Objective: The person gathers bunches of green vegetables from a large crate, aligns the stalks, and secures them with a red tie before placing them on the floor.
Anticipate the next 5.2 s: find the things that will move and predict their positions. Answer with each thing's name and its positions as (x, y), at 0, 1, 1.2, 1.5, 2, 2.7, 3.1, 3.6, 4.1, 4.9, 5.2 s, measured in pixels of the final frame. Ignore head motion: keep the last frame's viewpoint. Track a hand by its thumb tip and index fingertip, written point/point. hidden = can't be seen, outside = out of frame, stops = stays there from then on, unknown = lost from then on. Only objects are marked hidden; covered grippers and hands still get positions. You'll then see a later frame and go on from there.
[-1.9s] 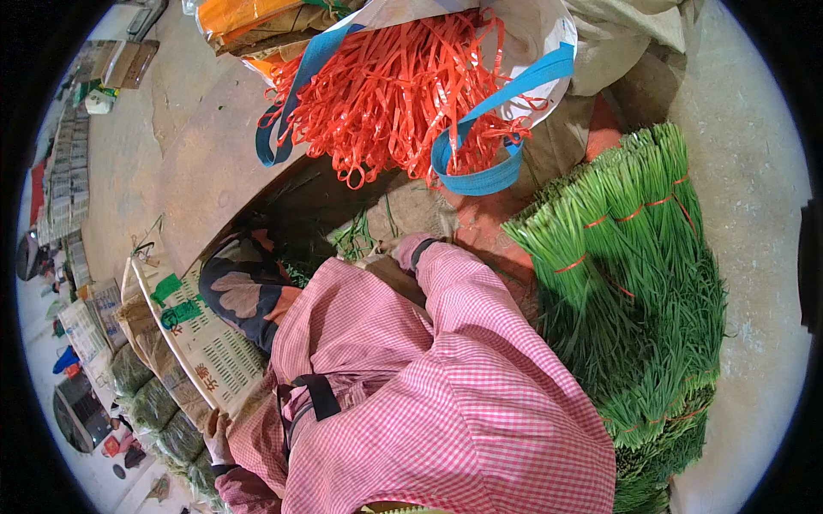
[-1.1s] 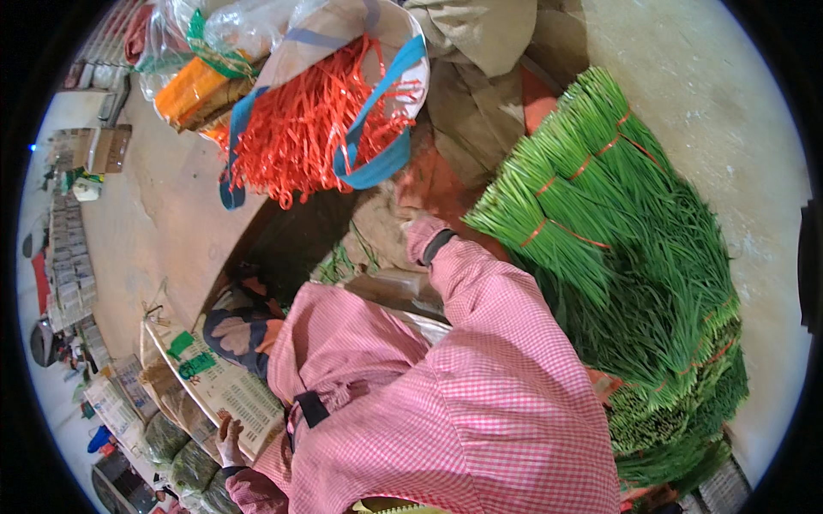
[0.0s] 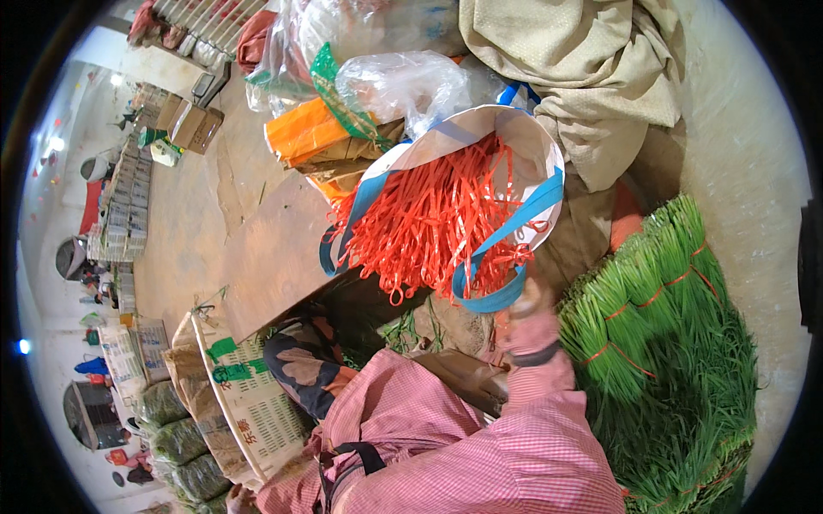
white tote bag of red ties with blue handles: (446, 206) (420, 191) (397, 172) (402, 205) (373, 200) stops
single red plastic tie: hidden hidden hidden hidden hidden (219, 288) (242, 294) stops
small bunch of green chives: hidden hidden hidden hidden hidden (235, 403) (235, 403) (247, 389) (243, 431) (180, 452) (236, 483)
left hand: (243, 486)/(242, 482) (370, 224)/(387, 219) (333, 176)/(346, 166) (352, 210)/(349, 199) (294, 276)/(304, 252) (222, 467)/(220, 460) (241, 458)/(243, 457) (254, 379)/(247, 402) (234, 421)/(232, 421) (200, 462)/(201, 443) (246, 483)/(247, 477)
right hand: (530, 261)/(525, 252) (471, 204)/(467, 190) (444, 199)/(426, 195) (523, 287)/(540, 246) (441, 210)/(437, 193) (264, 248)/(269, 241) (231, 273)/(224, 259) (215, 341)/(211, 340) (215, 341)/(209, 338) (162, 452)/(161, 433) (202, 460)/(167, 438)

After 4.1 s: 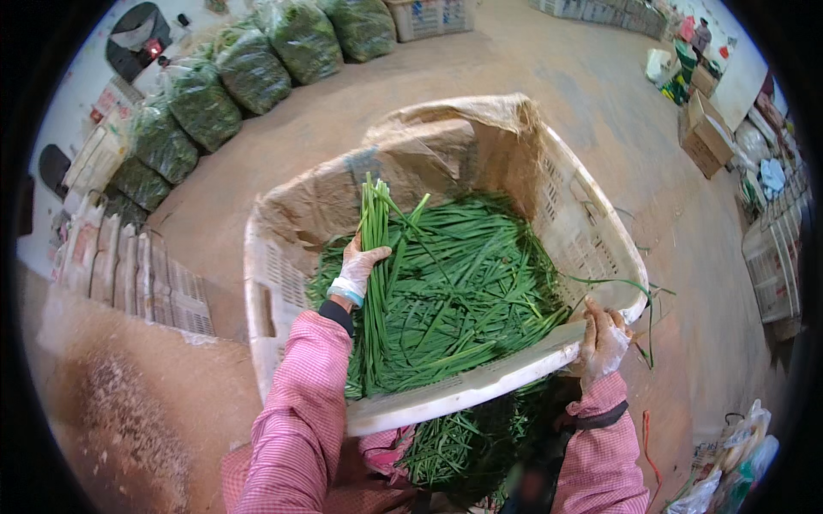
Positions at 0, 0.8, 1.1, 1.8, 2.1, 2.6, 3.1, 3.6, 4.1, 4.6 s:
small bunch of green chives: (374, 280) outside outside outside outside outside outside outside outside outside
left hand: (388, 248)/(382, 230) outside outside outside outside outside outside outside outside outside
right hand: (589, 321)/(593, 300) outside/(549, 488) outside outside outside outside outside/(455, 505) outside outside outside

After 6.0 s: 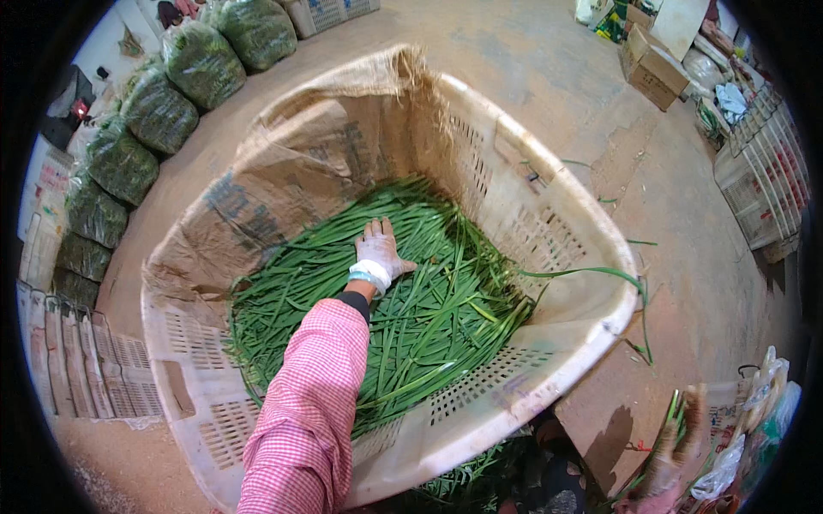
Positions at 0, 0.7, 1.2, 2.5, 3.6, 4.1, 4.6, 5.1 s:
small bunch of green chives: (661, 443) outside stops
large bunch of green chives: (383, 263) (371, 249) (379, 255) hidden outside outside outside outside
left hand: (408, 266)/(382, 216) (365, 268)/(346, 248) (378, 288)/(349, 248) unknown
right hand: (675, 422)/(698, 394) (454, 203)/(473, 199) (426, 172)/(386, 184) unknown

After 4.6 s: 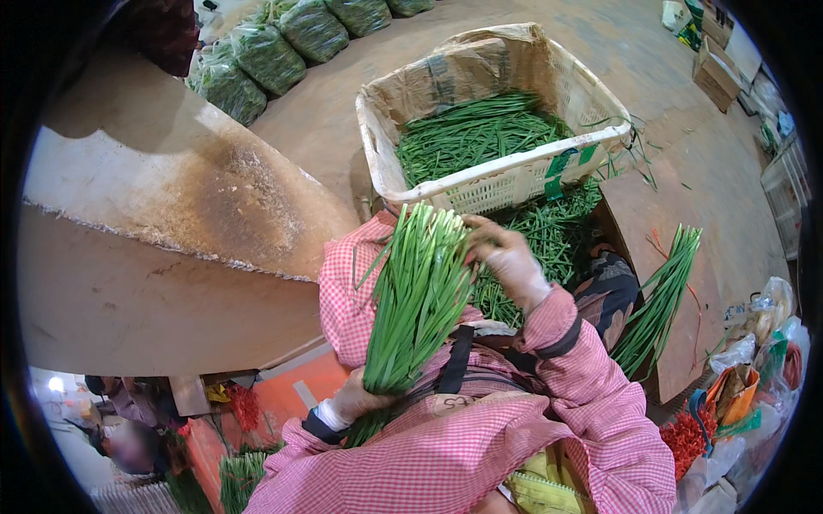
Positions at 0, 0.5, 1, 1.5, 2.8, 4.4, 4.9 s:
large bunch of green chives: (409, 308) (405, 320) (389, 344) (402, 352) (394, 350) (413, 343) (414, 350)
left hand: (397, 401)/(405, 371) (372, 386)/(367, 352) (343, 390)/(337, 356) (328, 377)/(344, 349) (368, 427)/(381, 414) (396, 426)/(393, 393) (397, 426)/(386, 390)
right hand: (468, 249)/(463, 243) (502, 258)/(492, 252) (518, 275)/(512, 276) (506, 277)/(529, 240) (569, 209)/(568, 208) (466, 297)/(472, 282) (452, 284)/(450, 285)

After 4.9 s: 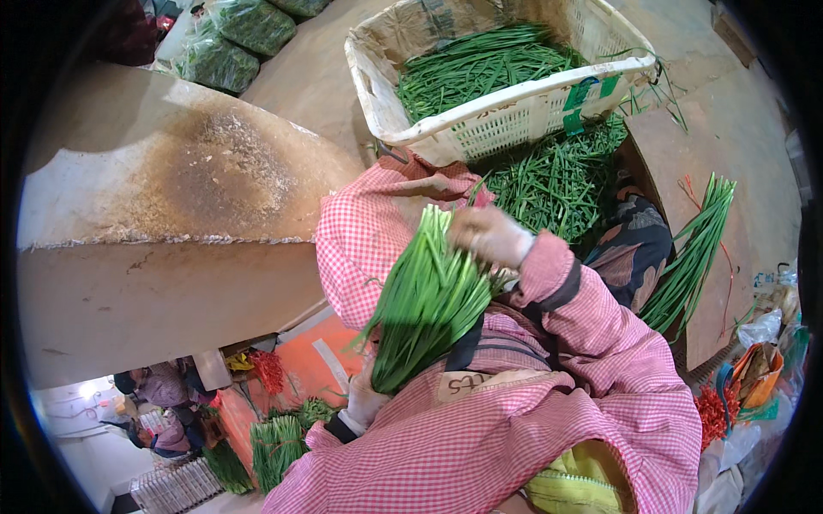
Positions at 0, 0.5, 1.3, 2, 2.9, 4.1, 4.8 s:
large bunch of green chives: (423, 306) (424, 308) hidden hidden hidden (406, 305) (412, 298)
right hand: (460, 232)/(459, 233) (461, 252)/(465, 246) (518, 164)/(513, 187) (465, 261)/(454, 260) (468, 262)/(459, 265) (513, 203)/(540, 180) (497, 215)/(483, 222)

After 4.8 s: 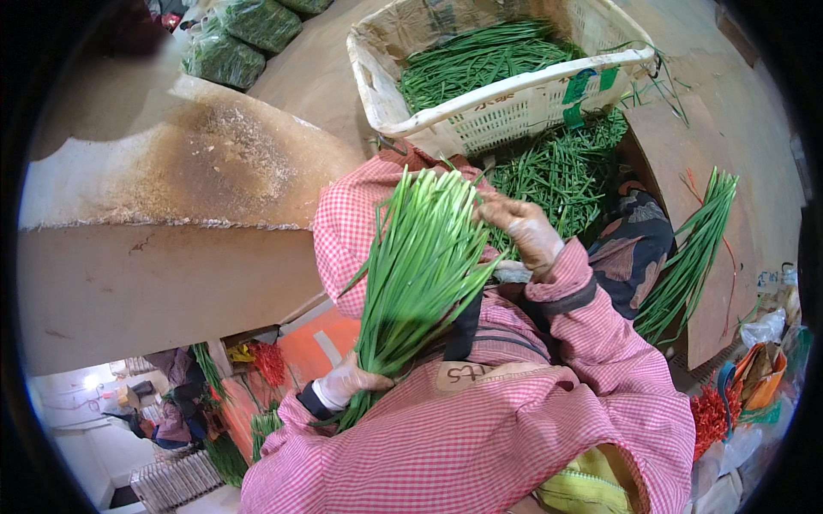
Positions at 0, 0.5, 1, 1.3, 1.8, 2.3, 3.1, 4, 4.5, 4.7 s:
large bunch of green chives: (408, 285) (419, 286) (414, 293) (383, 234) (463, 276) (465, 268) (450, 268) (458, 270) (449, 266) (462, 235)
left hand: (393, 383)/(402, 344) (394, 393)/(402, 351) (390, 390)/(396, 351) (363, 342)/(363, 303) (380, 352)/(378, 256) (453, 318)/(459, 286) (414, 281)/(442, 282) (446, 334)/(458, 286) (438, 323)/(453, 285) (464, 284)/(467, 245)
right hand: (494, 203)/(480, 211) (487, 225)/(480, 213) (519, 212)/(518, 211) (488, 231)/(472, 236) (496, 188)/(448, 198) (545, 231)/(542, 245) (501, 231)/(503, 207) (515, 241)/(501, 237) (551, 245)/(581, 210) (463, 271)/(472, 228)

